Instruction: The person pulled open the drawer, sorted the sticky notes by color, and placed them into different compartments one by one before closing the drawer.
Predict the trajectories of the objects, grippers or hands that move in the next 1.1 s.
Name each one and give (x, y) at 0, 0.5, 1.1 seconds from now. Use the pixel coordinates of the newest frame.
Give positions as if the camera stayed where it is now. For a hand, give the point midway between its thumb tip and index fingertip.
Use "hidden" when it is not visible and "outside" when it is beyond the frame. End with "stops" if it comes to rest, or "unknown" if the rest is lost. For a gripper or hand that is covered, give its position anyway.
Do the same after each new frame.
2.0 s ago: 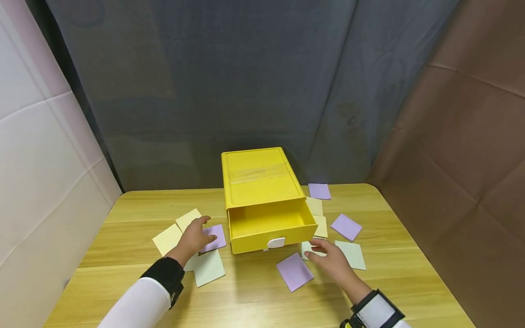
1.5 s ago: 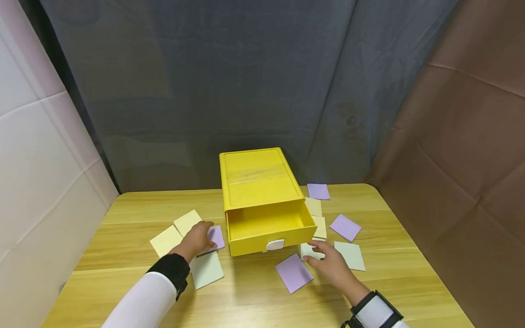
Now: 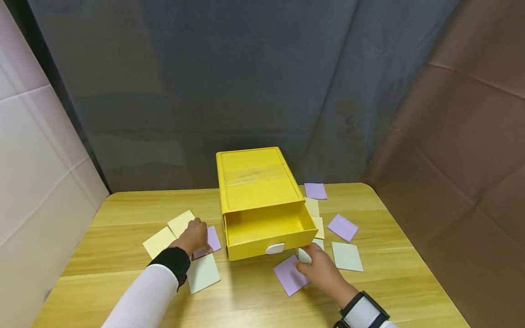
left hand: (214, 243) (216, 241) (208, 232)

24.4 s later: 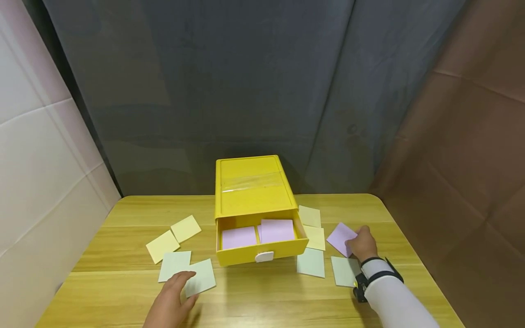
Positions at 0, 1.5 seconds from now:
purple sticky note pad: (342, 239) (328, 194)
right hand: (360, 240) (347, 191)

